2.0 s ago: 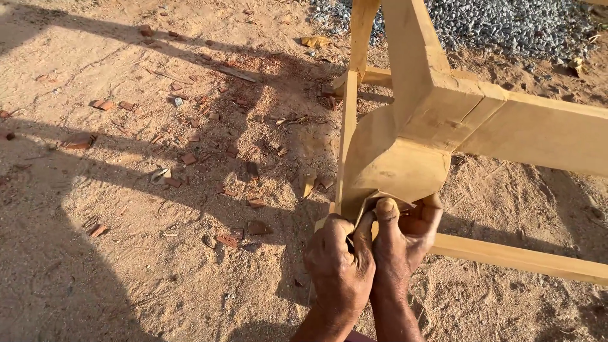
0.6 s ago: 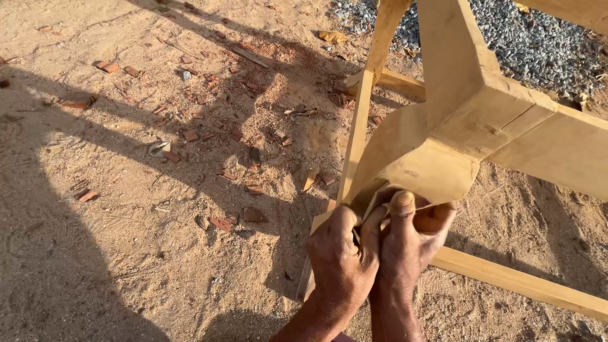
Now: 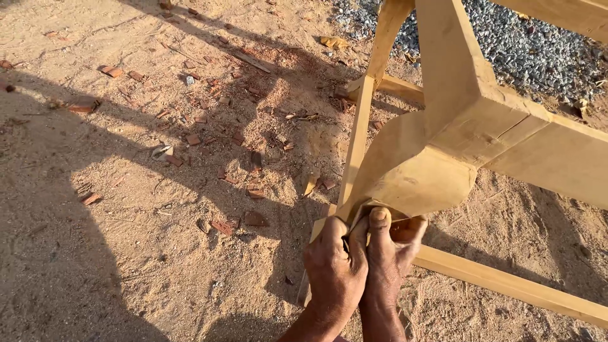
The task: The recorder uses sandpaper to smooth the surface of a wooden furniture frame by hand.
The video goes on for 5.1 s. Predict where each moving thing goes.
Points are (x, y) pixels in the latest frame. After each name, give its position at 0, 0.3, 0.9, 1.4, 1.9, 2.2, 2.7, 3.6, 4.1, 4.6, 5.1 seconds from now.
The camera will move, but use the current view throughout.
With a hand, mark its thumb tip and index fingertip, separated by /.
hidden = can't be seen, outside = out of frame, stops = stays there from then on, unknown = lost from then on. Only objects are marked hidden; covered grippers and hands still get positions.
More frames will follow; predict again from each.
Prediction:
folded piece of sandpaper: (372, 209) (392, 195) (385, 186) (365, 207) (372, 192) (373, 194) (376, 186) (371, 196) (386, 165) (366, 196) (378, 174)
left hand: (364, 225)/(351, 238) (367, 215)/(355, 227) (365, 213)/(351, 233) (357, 222)/(347, 239) (356, 215)/(343, 233) (361, 213)/(347, 233) (371, 192)/(351, 183) (365, 199)/(349, 202) (375, 188)/(350, 196) (364, 201)/(345, 207) (366, 192)/(345, 198)
right hand: (379, 212)/(403, 202) (386, 201)/(433, 186) (384, 186)/(435, 173) (362, 210)/(414, 194) (366, 195)/(433, 179) (396, 199)/(437, 179) (391, 196)/(435, 182) (384, 205)/(421, 193) (413, 175)/(481, 175) (387, 202)/(428, 196) (393, 190)/(445, 183)

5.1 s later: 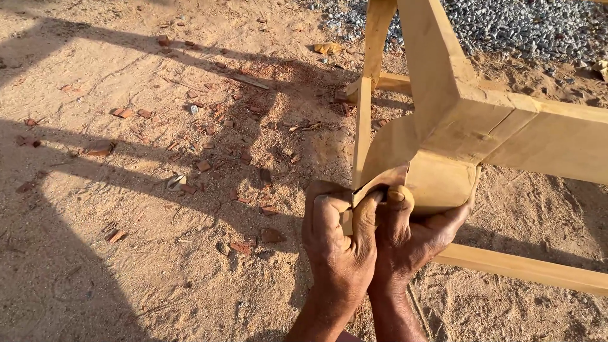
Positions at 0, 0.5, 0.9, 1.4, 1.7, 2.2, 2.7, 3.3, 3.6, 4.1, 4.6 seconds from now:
folded piece of sandpaper: (382, 181) (372, 203) (361, 213) (382, 188) (377, 191) (372, 191) (377, 203) (399, 208) (426, 161) (425, 170) (443, 183)
left hand: (371, 200)/(351, 210) (375, 211)/(357, 216) (368, 217)/(354, 218) (378, 201)/(359, 205) (380, 198)/(359, 205) (376, 205)/(358, 208) (378, 212)/(361, 217) (403, 211)/(385, 216) (428, 169)/(401, 180) (418, 180)/(394, 186) (432, 187)/(412, 187)
right hand: (399, 195)/(454, 178) (395, 202)/(459, 194) (388, 212)/(440, 203) (405, 185)/(490, 172) (398, 197)/(447, 186) (397, 196)/(450, 187) (399, 206)/(459, 191) (419, 199)/(465, 192) (440, 182)/(484, 174) (422, 188)/(477, 175) (436, 189)/(475, 179)

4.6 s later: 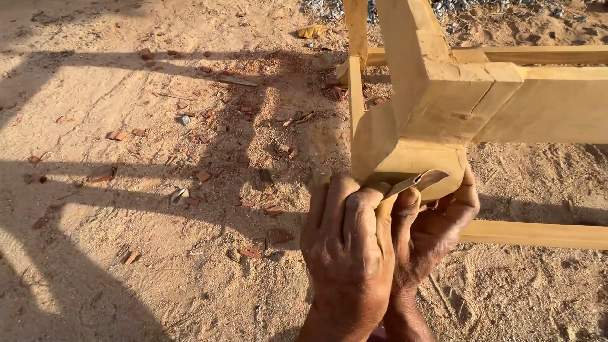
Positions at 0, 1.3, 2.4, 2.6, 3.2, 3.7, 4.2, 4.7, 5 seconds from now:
folded piece of sandpaper: (416, 182) (439, 268) (480, 266) (438, 282) (414, 237) (444, 241) (411, 198) stops
left hand: (401, 192)/(378, 196) (433, 290)/(435, 277) (452, 282)/(466, 229) (415, 288)/(426, 245) (396, 244)/(378, 229) (413, 228)/(384, 215) (368, 182)/(355, 136) (389, 210)/(346, 135) (400, 203)/(339, 134)
right hand: (411, 189)/(455, 170) (475, 293)/(459, 248) (494, 266)/(487, 244) (477, 260)/(444, 249) (412, 241)/(418, 230) (452, 247)/(467, 230) (425, 187)/(441, 192) (397, 195)/(415, 209) (408, 193)/(426, 209)

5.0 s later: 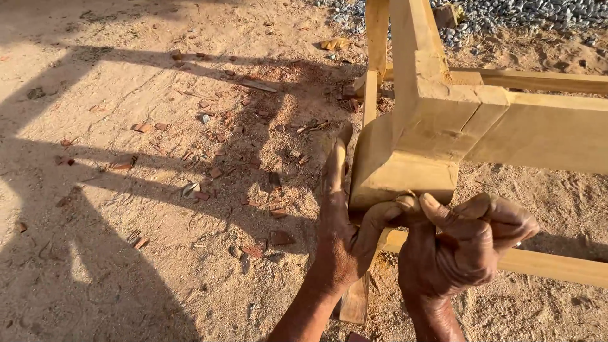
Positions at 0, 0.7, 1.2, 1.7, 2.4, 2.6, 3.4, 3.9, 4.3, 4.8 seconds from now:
folded piece of sandpaper: (407, 207) (413, 194) (421, 212) (522, 219) (555, 217) (512, 182) (438, 190) (443, 206) (468, 205) (433, 197)
left hand: (396, 206)/(346, 137) (391, 188)/(310, 149) (413, 206)/(328, 156) (421, 206)/(343, 144) (390, 193)/(351, 141) (390, 194)/(351, 144) (385, 195)/(352, 145) (387, 195)/(346, 146) (386, 197)/(354, 147) (381, 201)/(351, 153)
right hand: (409, 201)/(425, 217) (414, 181)/(437, 193) (434, 212)/(449, 220) (545, 203)/(557, 200) (542, 221)/(537, 191) (521, 204)/(507, 188) (431, 209)/(425, 173) (459, 219)/(430, 179) (467, 215)/(456, 174) (441, 212)/(430, 176)

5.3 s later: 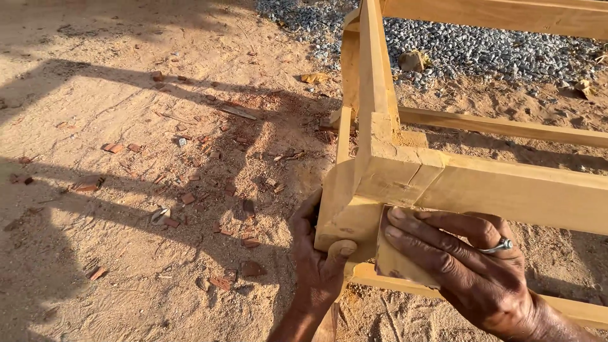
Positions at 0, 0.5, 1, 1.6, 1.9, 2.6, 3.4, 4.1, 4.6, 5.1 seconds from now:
folded piece of sandpaper: (401, 252) (372, 249) (379, 246) (412, 252) (412, 253) (410, 244) (365, 241) (379, 240) (405, 243) (367, 242)
left hand: (344, 249)/(317, 194) (332, 245)/(313, 193) (343, 244)/(316, 196) (341, 250)/(316, 195) (347, 249)/(319, 195) (344, 247)/(317, 196) (347, 246)/(318, 194) (344, 247)/(320, 195) (344, 249)/(317, 196) (338, 251)/(318, 193)
right hand: (396, 258)/(388, 227) (388, 265)/(369, 230) (374, 252)/(362, 222) (391, 258)/(390, 229) (406, 261)/(399, 234) (410, 249)/(389, 215) (391, 245)/(367, 222) (405, 246)/(380, 215) (419, 249)/(388, 211) (386, 249)/(371, 220)

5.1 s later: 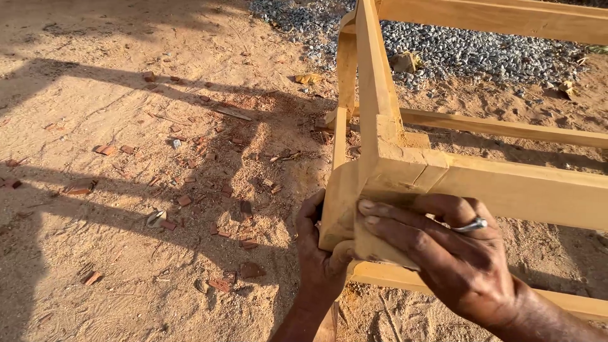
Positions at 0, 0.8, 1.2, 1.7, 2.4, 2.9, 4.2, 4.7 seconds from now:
folded piece of sandpaper: (380, 242) (432, 243) (411, 253) (393, 252) (414, 250) (412, 259) (432, 256) (383, 243)
right hand: (398, 248)/(384, 221) (439, 243)/(416, 215) (399, 256)/(398, 227) (406, 252)/(393, 223) (433, 267)/(414, 225) (424, 264)/(403, 229) (437, 267)/(425, 237) (418, 253)/(385, 222)

